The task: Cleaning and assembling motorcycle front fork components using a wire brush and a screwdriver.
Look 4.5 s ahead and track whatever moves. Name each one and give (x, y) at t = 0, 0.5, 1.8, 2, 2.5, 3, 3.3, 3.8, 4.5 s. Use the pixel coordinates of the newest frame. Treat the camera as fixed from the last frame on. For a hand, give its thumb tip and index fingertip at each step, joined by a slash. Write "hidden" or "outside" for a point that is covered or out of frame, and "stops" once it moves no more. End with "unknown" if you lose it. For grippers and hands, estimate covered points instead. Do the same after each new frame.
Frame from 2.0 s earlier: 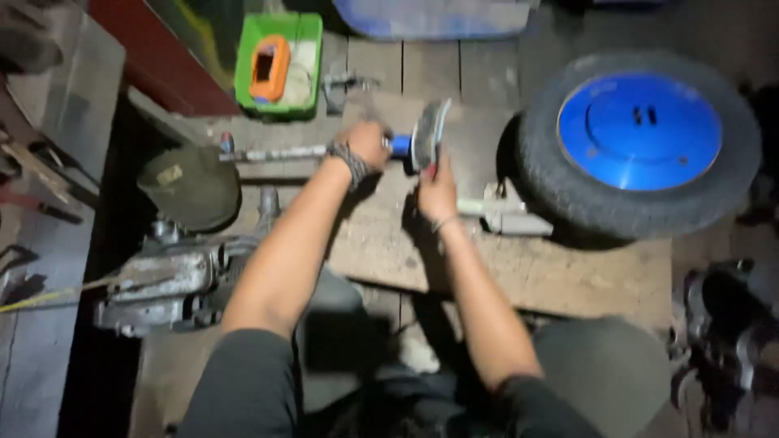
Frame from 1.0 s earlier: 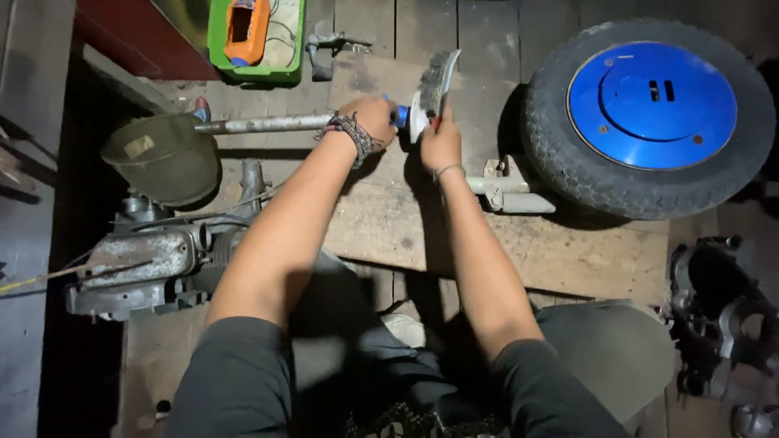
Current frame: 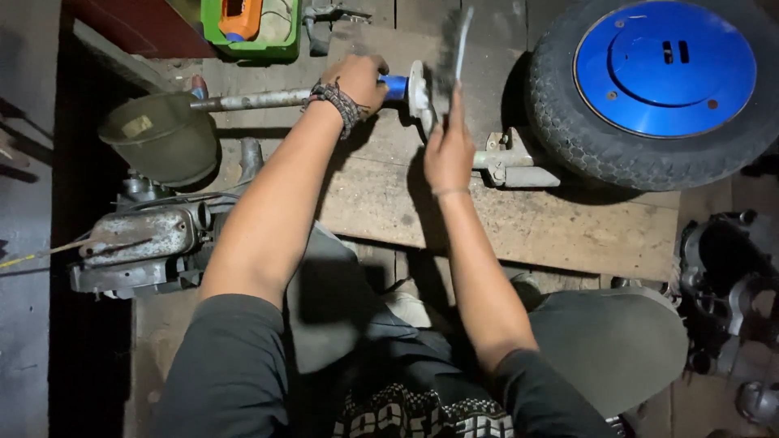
wire brush with red handle: (458, 63) (426, 73) (452, 97) (467, 85) (434, 129) (446, 108) (446, 110) (435, 115) (454, 98)
left hand: (379, 86)/(379, 70) (374, 86)/(377, 70) (367, 81)/(367, 59) (371, 83)/(369, 66) (374, 89)/(376, 71) (383, 85)/(383, 67) (386, 87)/(386, 70) (391, 96)/(394, 83) (392, 92)/(394, 81)
right hand: (442, 131)/(461, 84) (421, 134)/(434, 87) (480, 75)/(496, 55) (508, 62)/(522, 36) (459, 112)/(500, 100) (491, 87)/(528, 72) (487, 88)/(520, 73) (473, 93)/(502, 81) (490, 76)/(535, 61)

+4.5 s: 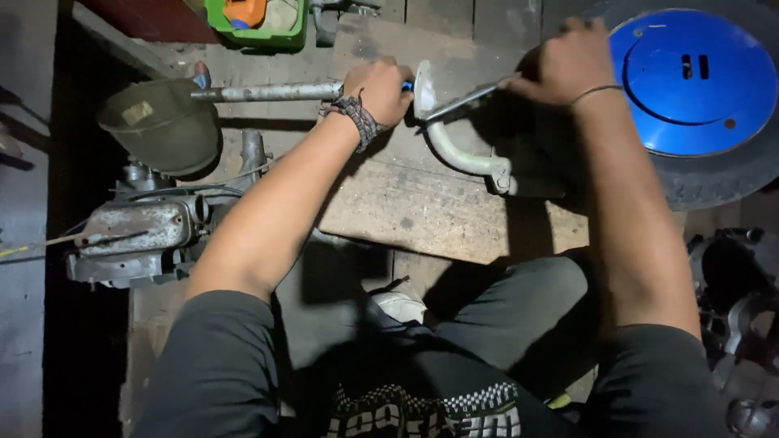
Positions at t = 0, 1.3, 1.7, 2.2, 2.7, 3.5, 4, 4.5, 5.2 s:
wire brush with red handle: (466, 101) (442, 114) (471, 102) (441, 128) (453, 109) (444, 128) (460, 118) (450, 108) (455, 109)
right hand: (505, 81)/(551, 68) (474, 97)/(507, 80) (509, 85)/(543, 69) (468, 111)/(506, 97) (493, 90)/(523, 74) (473, 115)/(495, 102) (492, 105)/(517, 84) (486, 90)/(511, 77) (495, 91)/(519, 77)

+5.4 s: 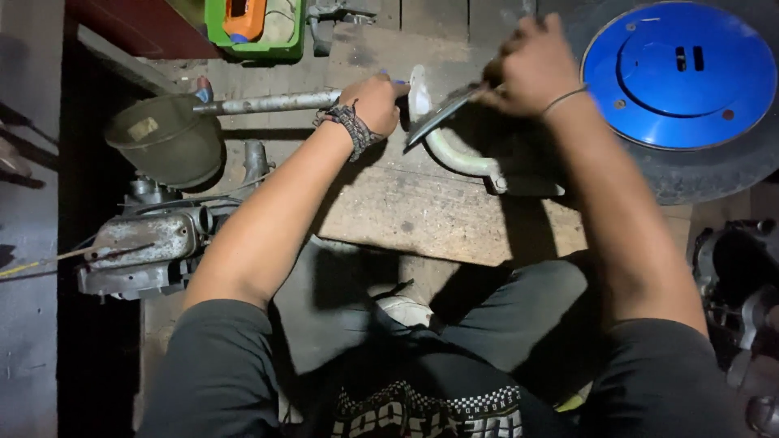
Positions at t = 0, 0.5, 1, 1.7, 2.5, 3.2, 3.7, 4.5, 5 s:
wire brush with red handle: (443, 113) (439, 119) (456, 110) (466, 118) (459, 124) (467, 112) (452, 111) (466, 109) (455, 87)
left hand: (387, 106)/(407, 89) (390, 105)/(408, 92) (386, 105)/(407, 90) (389, 102)/(408, 89) (398, 97)/(407, 86) (398, 101)/(402, 95) (397, 99)/(403, 93) (408, 98)/(398, 100) (409, 95)/(399, 100)
right hand: (480, 92)/(504, 71) (474, 99)/(510, 89) (497, 89)/(537, 80) (502, 108)/(546, 118) (455, 178)/(468, 142) (464, 153)/(472, 124) (448, 166)/(458, 131) (463, 149)/(472, 120) (448, 139)/(460, 109)

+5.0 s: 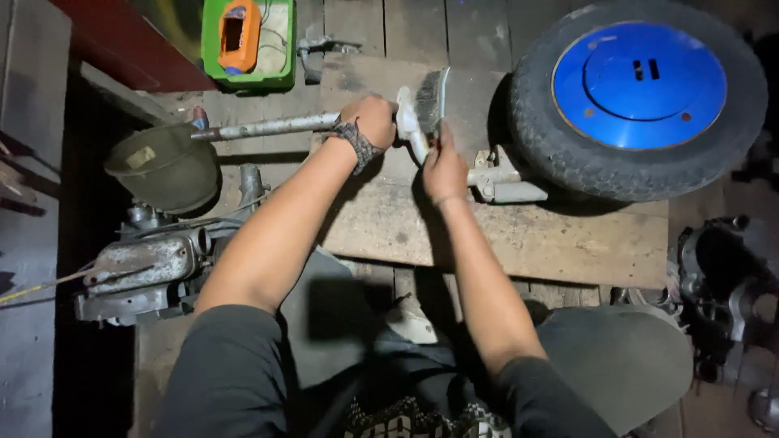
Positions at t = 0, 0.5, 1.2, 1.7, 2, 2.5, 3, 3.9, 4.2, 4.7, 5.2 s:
wire brush with red handle: (435, 107) (437, 80) (427, 88) (426, 88) (424, 92) (424, 84) (418, 82) (419, 89) stops
left hand: (393, 117)/(384, 122) (392, 118)/(378, 125) (392, 119)/(388, 119) (392, 122)/(386, 120) (390, 123)/(380, 125) (391, 124)/(378, 129) (391, 121)/(374, 129) (393, 124)/(374, 129) (391, 120)/(375, 124) (383, 124)/(390, 118) (376, 126)/(390, 119)
right hand: (432, 154)/(441, 127) (439, 119)/(438, 107) (426, 115)/(437, 105) (430, 116)/(435, 114) (423, 116)/(432, 105) (421, 117)/(432, 101) (417, 122)/(423, 98) (417, 131)/(426, 105) (412, 137)/(424, 105) (416, 121)/(424, 97) (415, 130)/(427, 98)

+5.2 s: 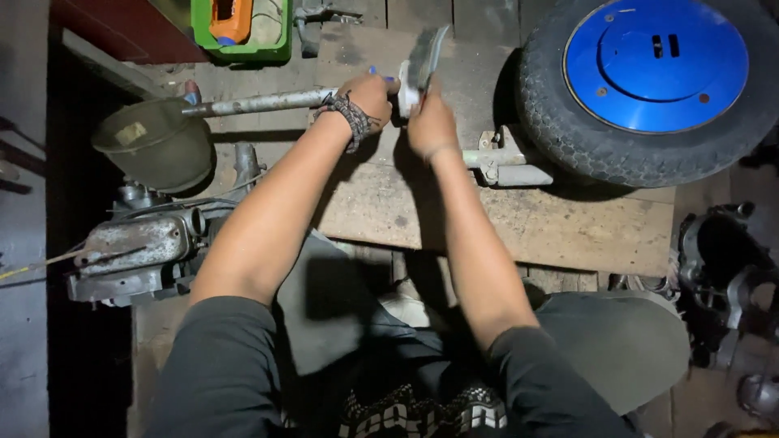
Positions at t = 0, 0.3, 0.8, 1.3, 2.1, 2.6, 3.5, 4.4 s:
wire brush with red handle: (428, 61) (424, 55) (432, 51) (420, 67) (432, 72) (430, 68) (426, 98) (433, 66)
left hand: (378, 102)/(393, 95) (379, 104)/(387, 104) (383, 105)/(397, 91) (385, 109)/(398, 95) (386, 116)/(401, 96) (397, 107)/(394, 107) (399, 111)/(392, 112) (395, 112)/(399, 98)
right hand: (419, 108)/(434, 73) (415, 102)/(431, 63) (417, 100)/(439, 60) (414, 132)/(429, 79) (424, 107)/(437, 80) (410, 108)/(435, 76) (407, 141)/(430, 112) (418, 105)/(431, 82)

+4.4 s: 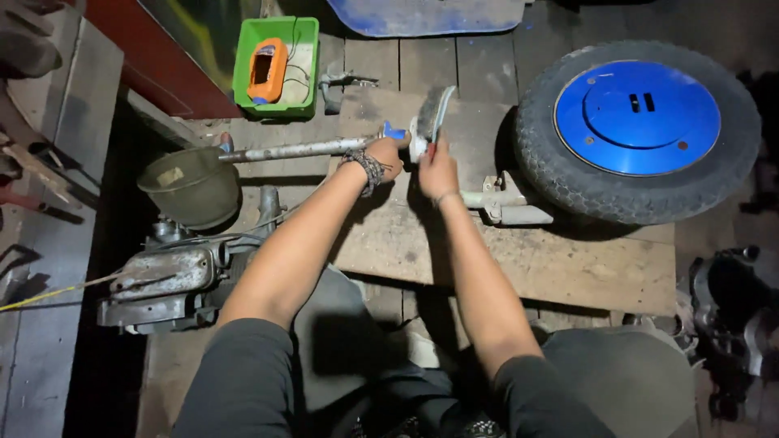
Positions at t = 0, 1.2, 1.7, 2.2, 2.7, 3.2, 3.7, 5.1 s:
wire brush with red handle: (436, 120) (437, 125) (435, 111) (430, 127) (434, 141) (437, 118) (433, 147) (451, 172)
left hand: (402, 159)/(407, 147) (410, 163)/(405, 162) (401, 160)/(403, 141) (401, 164)/(409, 144) (396, 165)/(408, 146) (385, 155)/(388, 145) (383, 151)/(374, 162) (407, 150)/(407, 144)
right hand: (422, 153)/(434, 134) (426, 157)/(438, 139) (422, 155)/(440, 123) (415, 177)/(434, 142) (418, 174)/(439, 151) (423, 157)/(442, 131) (422, 198)/(438, 162) (445, 234)/(456, 186)

